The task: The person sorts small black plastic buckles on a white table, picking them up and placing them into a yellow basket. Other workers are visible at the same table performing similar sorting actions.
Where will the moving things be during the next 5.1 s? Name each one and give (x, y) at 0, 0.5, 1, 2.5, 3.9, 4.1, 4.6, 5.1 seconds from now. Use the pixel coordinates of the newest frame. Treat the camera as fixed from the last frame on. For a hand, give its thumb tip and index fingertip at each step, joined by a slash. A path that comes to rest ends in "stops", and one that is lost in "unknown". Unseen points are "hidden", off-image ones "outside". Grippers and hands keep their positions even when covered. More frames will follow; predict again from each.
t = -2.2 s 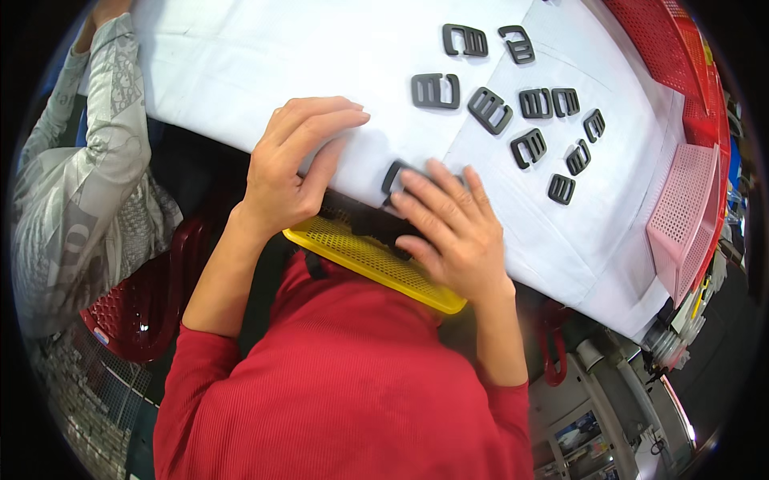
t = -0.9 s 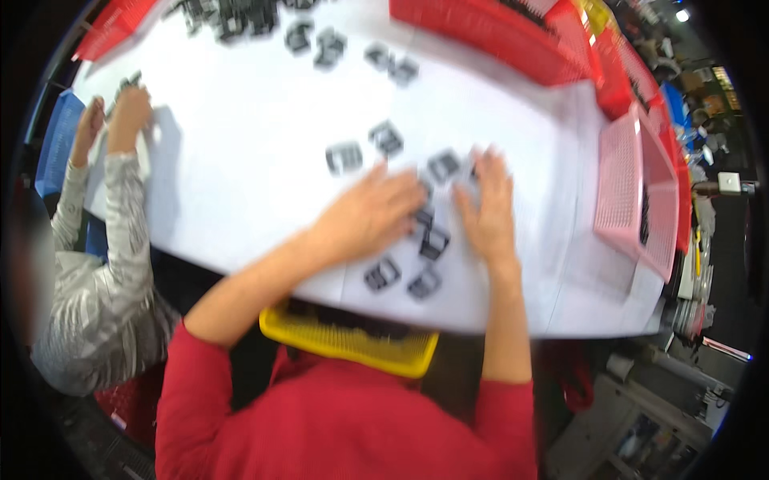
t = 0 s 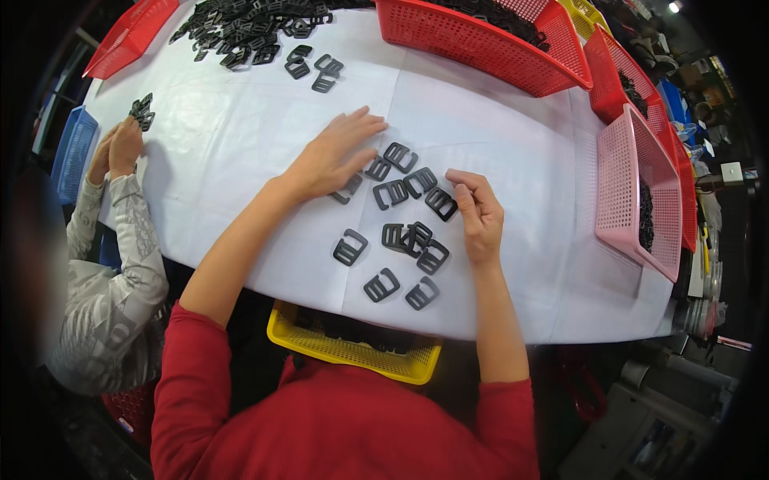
yellow plastic basket: (353, 342) (353, 342) (353, 342) (241, 361) (624, 12) outside hidden (273, 367)
small bunch of black buckles: (402, 216) (390, 271) hidden hidden hidden hidden hidden hidden
left hand: (369, 153)/(384, 125) (386, 259)/(397, 232) (259, 289)/(260, 287) (215, 402)/(206, 375) (395, 136)/(407, 134) (382, 131)/(394, 129) (381, 118)/(394, 117) (136, 186)/(145, 168)
right hand: (458, 188)/(448, 179) (393, 264)/(408, 228) (442, 333)/(451, 329) (286, 352)/(287, 326) unknown

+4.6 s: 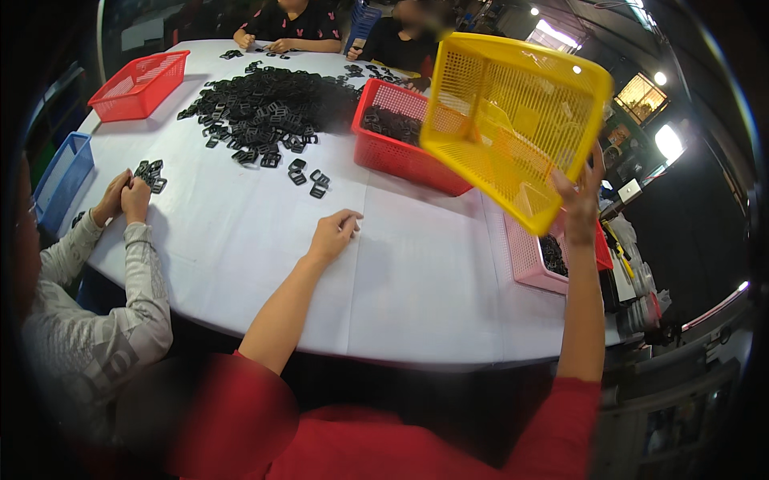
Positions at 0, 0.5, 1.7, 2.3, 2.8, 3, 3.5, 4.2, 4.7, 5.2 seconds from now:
yellow plastic basket: (511, 126) (278, 420) (339, 399) (353, 397) (355, 385) stops
pile of black buckles: hidden hidden hidden hidden hidden (246, 153) (299, 174) (297, 188) (293, 189) (287, 190)
left hand: (354, 220)/(361, 220) (154, 235)/(164, 222) (331, 339)/(339, 333) (385, 280)/(390, 281) (310, 155)/(314, 151) (239, 142)/(225, 135) (291, 165)/(291, 156) (277, 158)/(278, 152) (270, 157)/(274, 156) (261, 158)/(268, 157)
right hand: (550, 176)/(574, 141) (379, 373)/(348, 378) (403, 398)/(402, 400) (419, 416)/(420, 412) (368, 269)/(360, 265) (366, 270)/(359, 267) (365, 271)/(359, 265) (531, 157)/(537, 174) (522, 176)/(519, 185) (521, 172)/(530, 177)

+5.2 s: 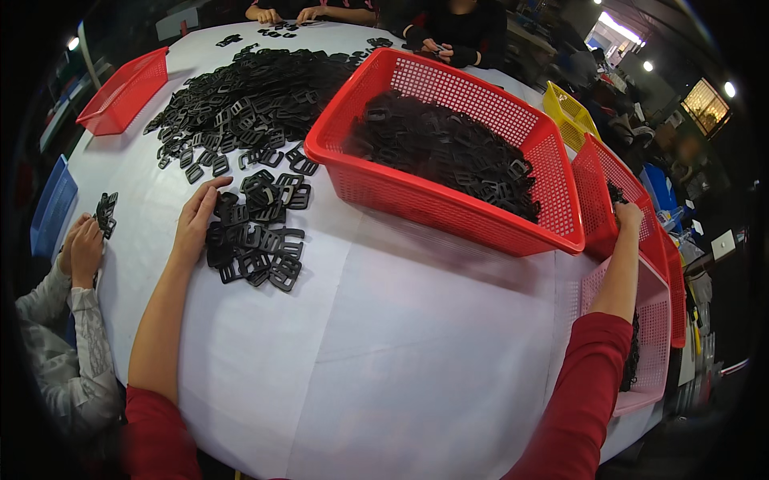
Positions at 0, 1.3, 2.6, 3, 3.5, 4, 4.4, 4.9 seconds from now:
yellow plastic basket: outside outside (316, 462) (315, 473) outside stops
pile of black buckles: (256, 230) (287, 262) (350, 361) (350, 361) (350, 364) (333, 370) (338, 344) (342, 337)
left hand: (212, 189)/(230, 182) (292, 222)/(295, 206) outside outside (307, 360)/(319, 342) (315, 206)/(315, 189) (347, 280)/(361, 260) (346, 261)/(333, 249)
right hand: (616, 204)/(625, 212) (293, 245)/(312, 208) outside/(392, 475) outside (386, 367)/(402, 334) (356, 389)/(362, 370) (355, 387)/(361, 370) (375, 377)/(378, 371)

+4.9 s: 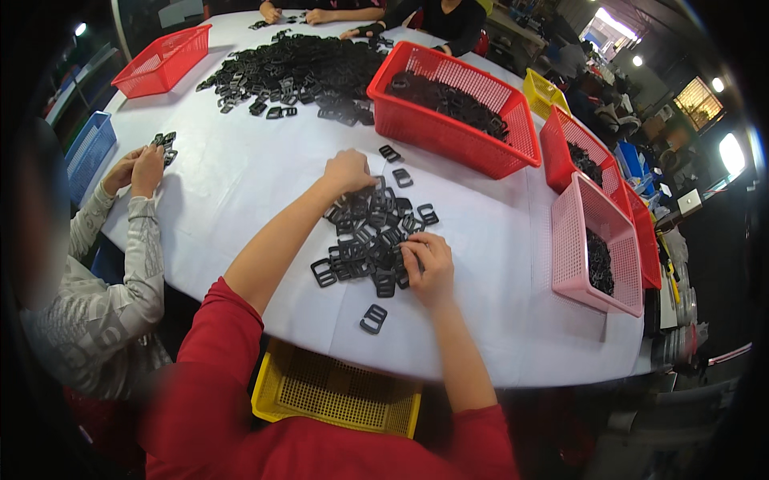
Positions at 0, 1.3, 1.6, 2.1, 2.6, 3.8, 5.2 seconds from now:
black plastic buckle: (374, 318) (426, 319) stops
black plastic buckle: (323, 272) (327, 270) (296, 276) stops
black plastic buckle: hidden hidden hidden (436, 261) (450, 293) stops
left hand: (372, 183)/(361, 177) (304, 290)/(314, 271) (377, 292)/(390, 270) (364, 288)/(376, 266) (372, 267)/(383, 249) (382, 285)/(395, 268) (339, 265)/(347, 274)
right hand: (404, 250)/(406, 246) (428, 306)/(429, 302) (419, 281)/(423, 268) (440, 268)/(441, 264) (390, 297)/(396, 277) (460, 302)/(466, 291) outside

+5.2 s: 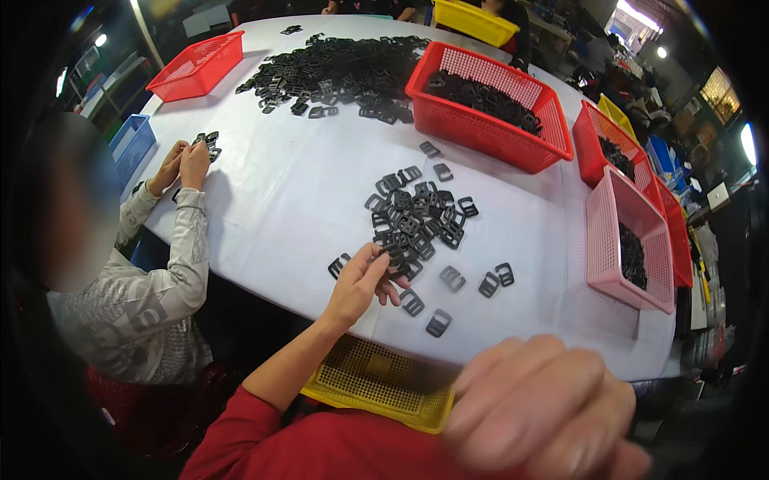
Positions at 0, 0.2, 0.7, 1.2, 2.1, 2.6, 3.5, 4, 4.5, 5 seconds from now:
black plastic buckle: (439, 323) (439, 323) (439, 323) (439, 323) (439, 323) (439, 323) (439, 323) (439, 323) (439, 323) (352, 313)
black plastic buckle: (339, 265) (339, 265) (339, 265) (339, 265) (346, 266) (354, 302) (352, 302) (352, 302) (352, 302) hidden
black plastic buckle: (452, 278) (452, 278) (452, 278) (452, 278) (452, 278) (432, 287) (417, 297) (417, 297) (417, 297) hidden
black plastic buckle: (390, 256) (388, 261) (403, 289) (410, 316) (429, 335) (425, 333) (425, 333) (425, 333) (421, 342) hidden
black plastic buckle: (505, 274) (505, 274) (505, 274) (505, 274) (505, 274) (505, 274) (409, 289) (408, 297) hidden hidden
black plastic buckle: (489, 284) (489, 284) (489, 284) (489, 284) (489, 284) (489, 284) (437, 311) (436, 310) (429, 320) hidden
left hand: (384, 254)/(391, 264) (377, 254)/(384, 266) (394, 273)/(404, 286) (407, 303)/(414, 314) (346, 272)/(342, 262) (340, 307)/(352, 292) (325, 283)/(336, 271) (323, 283)/(336, 272) (326, 283)/(337, 272) (353, 320)/(363, 313)
right hand: (611, 470)/(527, 475) outside (430, 300)/(419, 274) (427, 321)/(419, 293) (431, 336)/(438, 317) (431, 312)/(446, 285) (440, 317)/(444, 290) (445, 320)/(450, 298) (416, 323)/(422, 295) (365, 341)/(362, 307)

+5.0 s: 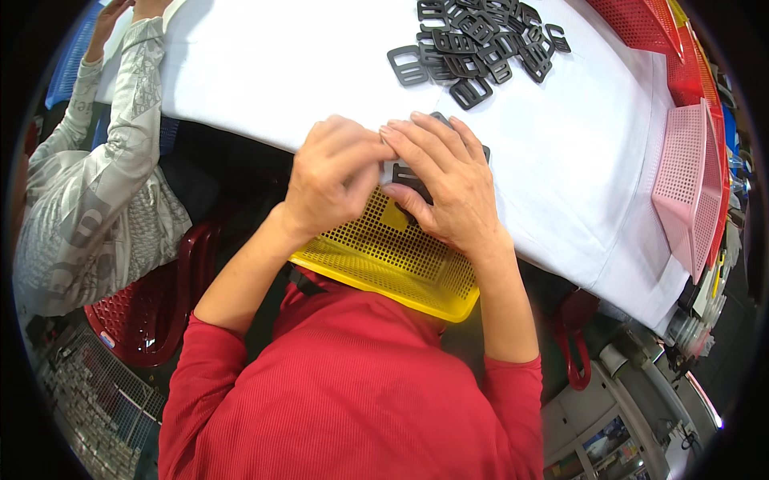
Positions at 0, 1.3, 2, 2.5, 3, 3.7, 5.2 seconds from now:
pile of black buckles: (483, 46) (483, 46) (483, 46) (483, 46) (483, 46) (483, 46) (506, 52)
black plastic buckle: (470, 91) (470, 91) (463, 136) (465, 139) (465, 139) (465, 139) hidden
black plastic buckle: (407, 65) (439, 62) (412, 127) (410, 133) (410, 133) (410, 133) hidden
black plastic buckle: hidden (500, 95) (503, 148) hidden hidden (513, 157) hidden
black plastic buckle: hidden hidden (409, 69) (390, 102) (383, 103) (366, 105) hidden
black plastic buckle: hidden hidden (438, 65) (451, 108) (447, 114) (447, 114) hidden
black plastic buckle: hidden hidden (405, 45) (405, 45) (390, 60) (391, 58) hidden
black plastic buckle: hidden hidden (495, 69) (495, 69) (481, 96) (488, 98) hidden
left hand: (369, 157)/(386, 148) (429, 83)/(437, 54) (401, 85)/(409, 64) (383, 87)/(394, 72) (366, 83)/(384, 64) (345, 103)/(362, 71) (464, 135)/(503, 114)
right hand: (385, 190)/(384, 138) (504, 106)/(510, 94) (468, 123)/(476, 105) (469, 99)/(470, 84) (483, 117)/(485, 92) (499, 123)/(512, 95) (494, 178)/(496, 162)

